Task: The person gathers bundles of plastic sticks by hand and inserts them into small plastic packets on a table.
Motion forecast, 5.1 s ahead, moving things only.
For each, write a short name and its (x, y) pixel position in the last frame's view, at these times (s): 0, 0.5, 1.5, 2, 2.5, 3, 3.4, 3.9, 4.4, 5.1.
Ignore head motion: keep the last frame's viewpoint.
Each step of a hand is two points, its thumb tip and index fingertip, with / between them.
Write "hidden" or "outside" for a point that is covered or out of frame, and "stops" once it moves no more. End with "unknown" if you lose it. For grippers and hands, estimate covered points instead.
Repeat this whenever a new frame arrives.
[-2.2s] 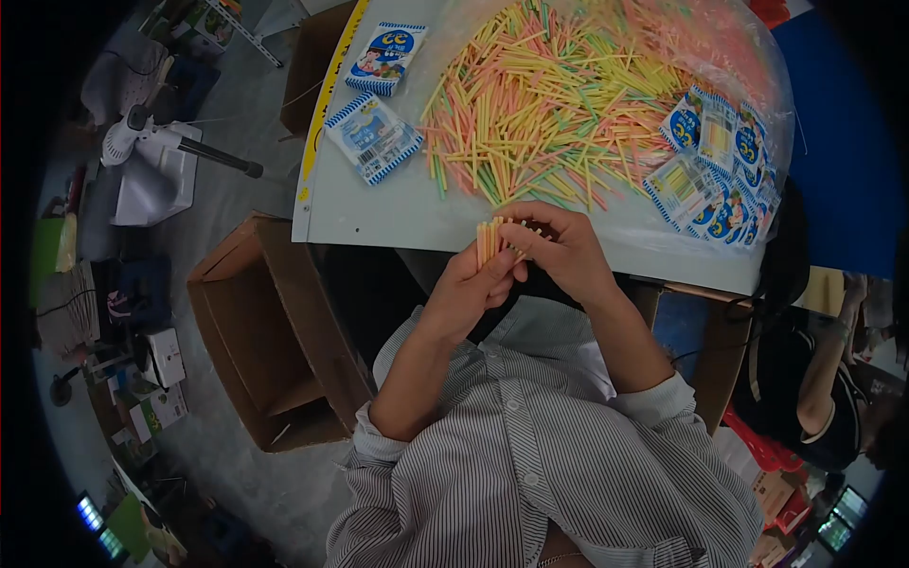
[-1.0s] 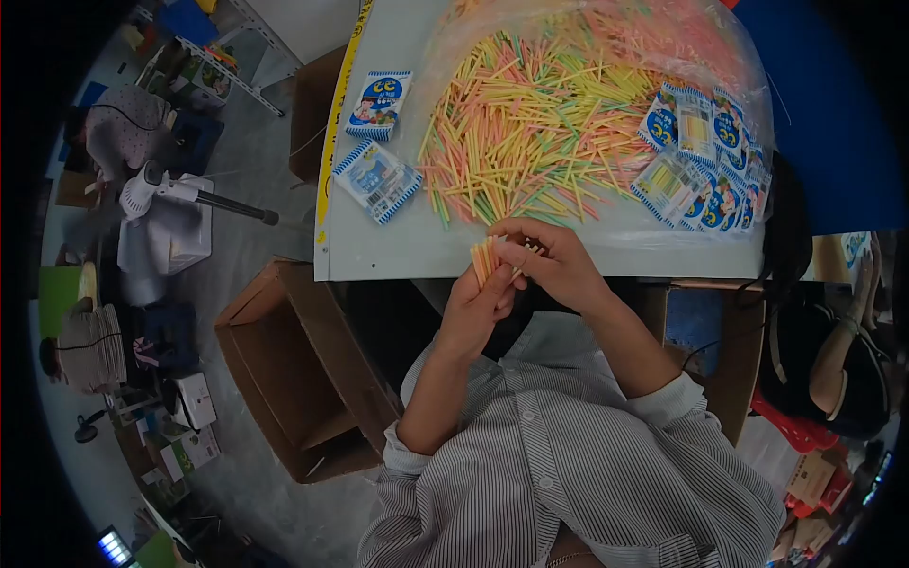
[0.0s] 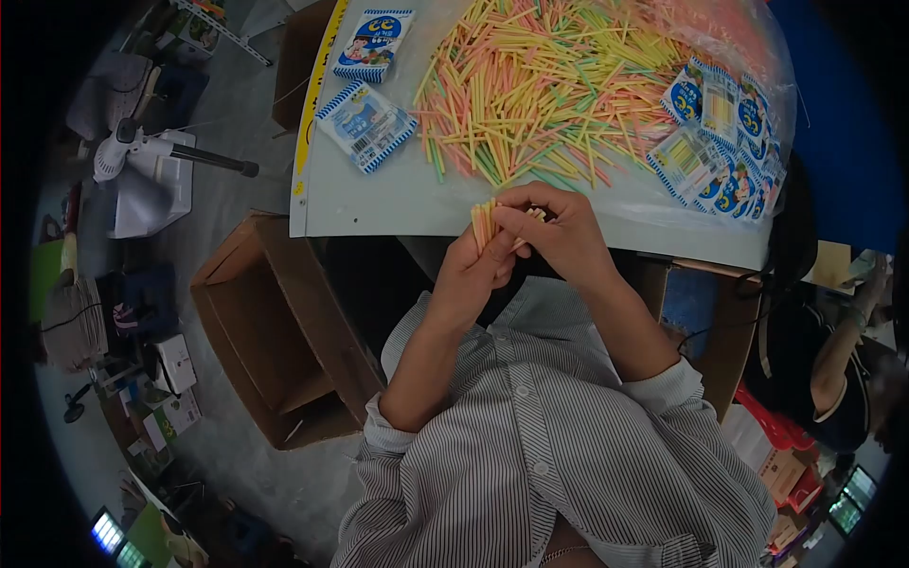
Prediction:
bundle of yellow and pink plastic sticks: (487, 224) (483, 225) (495, 228) (497, 227) (500, 234) (502, 234) (505, 233) (452, 197) hidden hidden
small blue and white plastic packet: (365, 125) (365, 125) (365, 125) (365, 125) (365, 125) (365, 125) (365, 125) (365, 125) (342, 114) (344, 132)
left hand: (503, 227)/(520, 233) (495, 226)/(516, 225) (500, 235)/(518, 234) (496, 239)/(512, 247) (495, 244)/(515, 255) (499, 243)/(517, 253) (510, 232)/(528, 238) (477, 188)/(493, 198) (384, 164)/(362, 143) (382, 168)/(354, 139)
right hand: (504, 210)/(498, 206) (509, 212)/(506, 200) (495, 225)/(492, 213) (489, 221)/(479, 210) (491, 223)/(481, 226) (491, 225)/(474, 221) (495, 207)/(492, 198) (451, 166)/(433, 174) (412, 141)/(395, 121) (431, 108)/(425, 99)

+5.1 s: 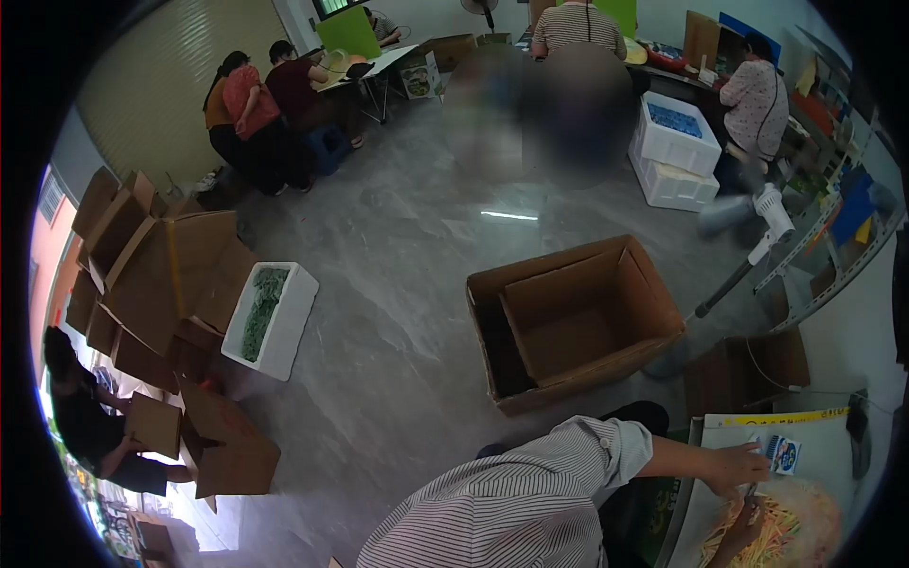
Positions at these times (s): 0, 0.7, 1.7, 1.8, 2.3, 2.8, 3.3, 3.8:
small blue and white plastic packet: (753, 461) (729, 535) (729, 528) (722, 540) (708, 541) (720, 541) (727, 549) (729, 549)
left hand: (740, 497)/(756, 482) (730, 533)/(734, 520) (716, 546)/(722, 535) (737, 533)/(752, 514) (707, 536)/(713, 522) (698, 556)/(716, 532) (706, 541)/(712, 536) (704, 547)/(715, 537)
right hand: (749, 506)/(754, 502) (734, 553)/(732, 553) (702, 548)/(708, 549) (709, 551)/(709, 554) (708, 561)/(707, 564) (705, 560)/(699, 567) (699, 555)/(700, 561) (709, 561)/(713, 561)

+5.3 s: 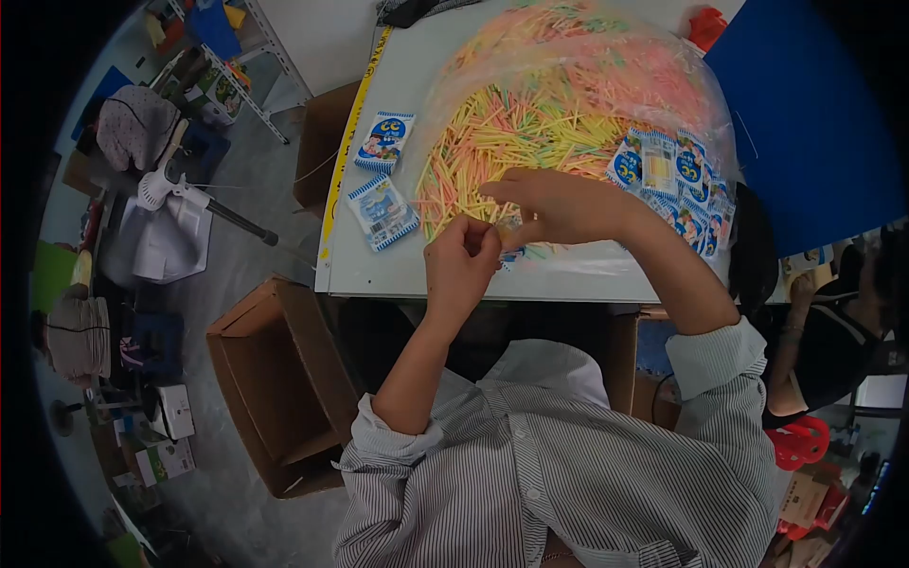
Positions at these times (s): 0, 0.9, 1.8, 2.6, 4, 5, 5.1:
small blue and white plastic packet: (508, 247) (542, 236) (665, 121) stops
bundle of mostly yellow plastic sticks: hidden hidden (510, 119) (497, 118) (458, 190) (453, 222) (452, 222)
left hand: (493, 230)/(489, 236) (538, 253)/(535, 247) (509, 238)/(511, 232) (493, 130)/(505, 135) (446, 168)/(466, 173) (443, 201)/(457, 194) (443, 201)/(459, 194)
right hand: (516, 238)/(496, 205) (574, 247)/(575, 238) (505, 152)/(504, 129) (501, 138)/(500, 134) (478, 216)/(479, 191) (507, 180)/(513, 179) (502, 190)/(508, 189)

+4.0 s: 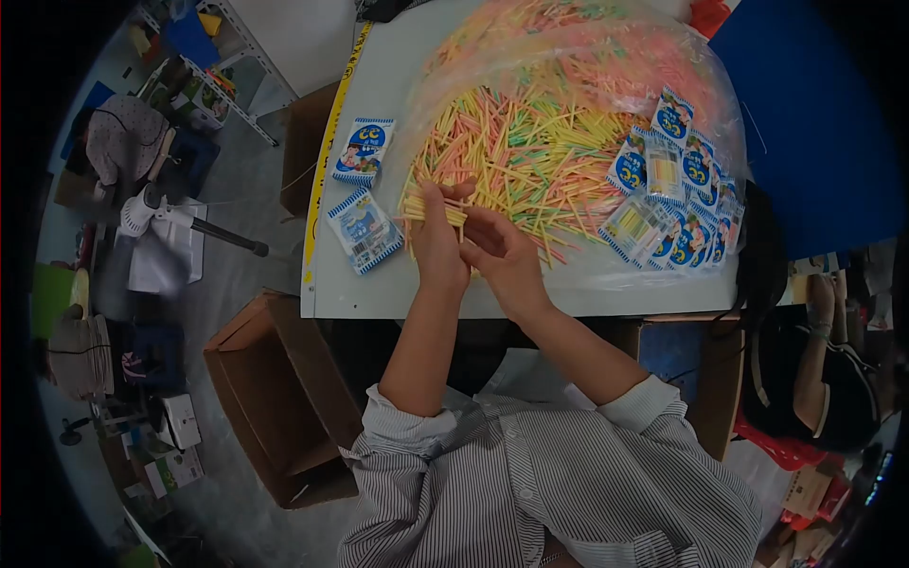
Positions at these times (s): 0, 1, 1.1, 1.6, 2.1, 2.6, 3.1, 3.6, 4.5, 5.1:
bundle of mostly yellow plastic sticks: (440, 212) (438, 243) (437, 244) (437, 238) (470, 288) (490, 328) (481, 330) (461, 335) (456, 320) (447, 313)
left hand: (426, 187)/(449, 190) (426, 221)/(441, 211) (426, 221)/(443, 211) (424, 220)/(438, 206) (479, 275)/(495, 266) (504, 328)/(521, 323) (493, 331)/(508, 324) (474, 335)/(487, 326) (471, 321)/(484, 317) (463, 316)/(472, 316)
right hand: (463, 241)/(464, 210) (497, 193)/(504, 191) (490, 208)/(496, 206) (486, 231)/(470, 216) (510, 200)/(459, 208) (475, 324)/(465, 327) (490, 274)/(456, 272) (477, 317)/(475, 313) (479, 304)/(475, 295) (466, 296)/(461, 293)

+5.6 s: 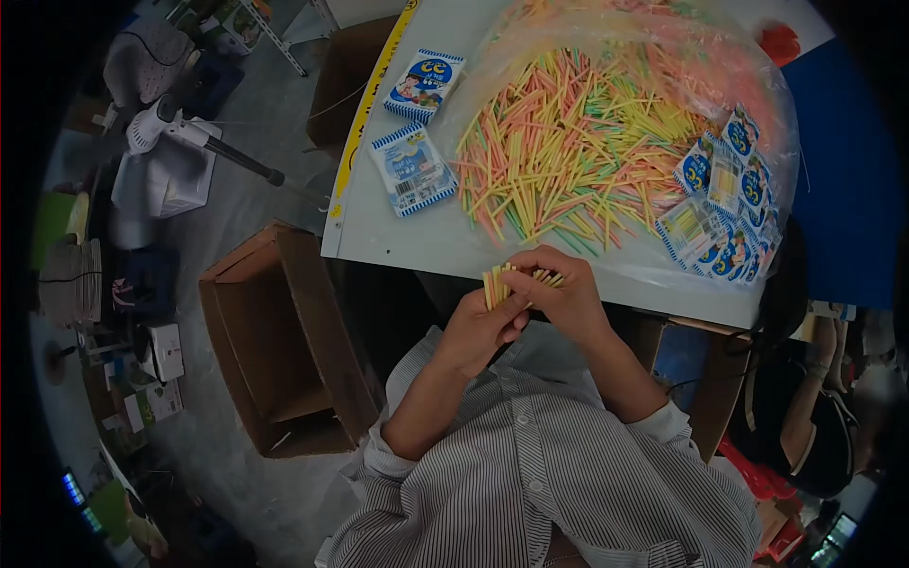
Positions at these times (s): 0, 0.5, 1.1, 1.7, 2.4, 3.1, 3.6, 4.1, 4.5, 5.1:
bundle of mostly yellow plastic sticks: (506, 285) (507, 297) (513, 303) (517, 298) (509, 295) (457, 212) (464, 181) (574, 162) (585, 180) (538, 228)
small blue and white plastic packet: (413, 169) (413, 169) (413, 169) (413, 169) (413, 169) (410, 163) (424, 171) (451, 174) (493, 182) (461, 183)
left hand: (519, 293)/(529, 299) (518, 304)/(527, 309) (518, 309)/(528, 319) (520, 304)/(531, 318) (519, 307)/(531, 315) (424, 217)/(419, 203) (423, 227)/(372, 161) (448, 170)/(369, 81) (433, 187)/(394, 162) (479, 230)/(461, 207)
right hand: (512, 279)/(512, 272) (523, 289)/(517, 276) (519, 293)/(516, 287) (505, 292)/(502, 287) (491, 292)/(468, 301) (455, 212)/(452, 189) (453, 196)/(456, 179) (528, 187)/(517, 189) (536, 201)/(538, 192) (500, 243)/(513, 229)

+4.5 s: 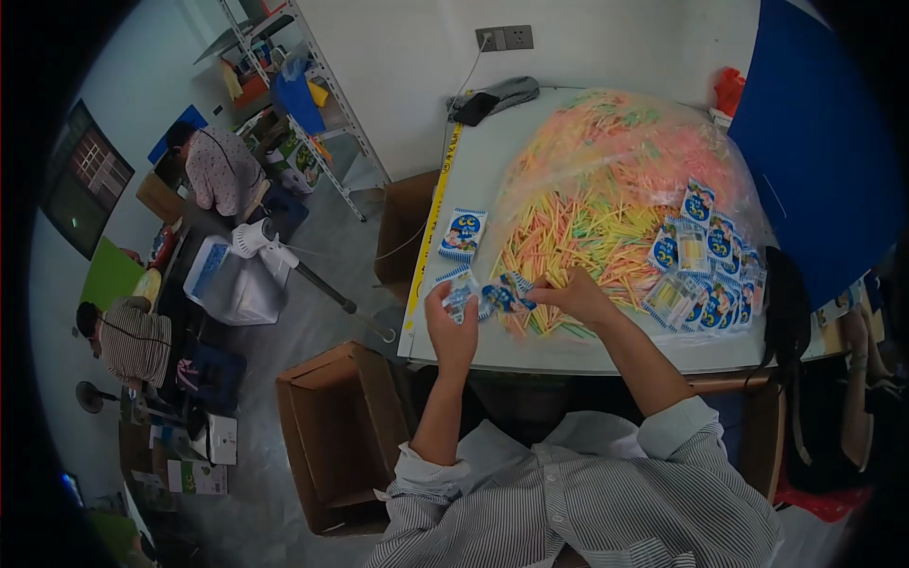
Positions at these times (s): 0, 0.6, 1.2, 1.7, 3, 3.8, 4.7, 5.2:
bundle of mostly yellow plastic sticks: (557, 278) (537, 315) (545, 293) (534, 310) (544, 315) (543, 294) (551, 314) hidden
small blue and white plastic packet: (510, 294) (491, 299) (494, 304) (510, 310) (537, 332) (511, 303) (556, 331) (538, 303)
left hand: (472, 298)/(448, 284) (502, 323)/(490, 310) (489, 308)/(485, 304) (510, 308)/(505, 303) (534, 324)/(529, 316) (522, 316)/(512, 315) (550, 321)/(540, 323) (533, 306)/(522, 310)
right hand: (529, 296)/(532, 292) (515, 328)/(522, 318) (525, 312)/(532, 310) (537, 325)/(544, 300) (566, 330)/(571, 319) (537, 304)/(550, 296) (563, 320)/(558, 303) (549, 314)/(546, 288)

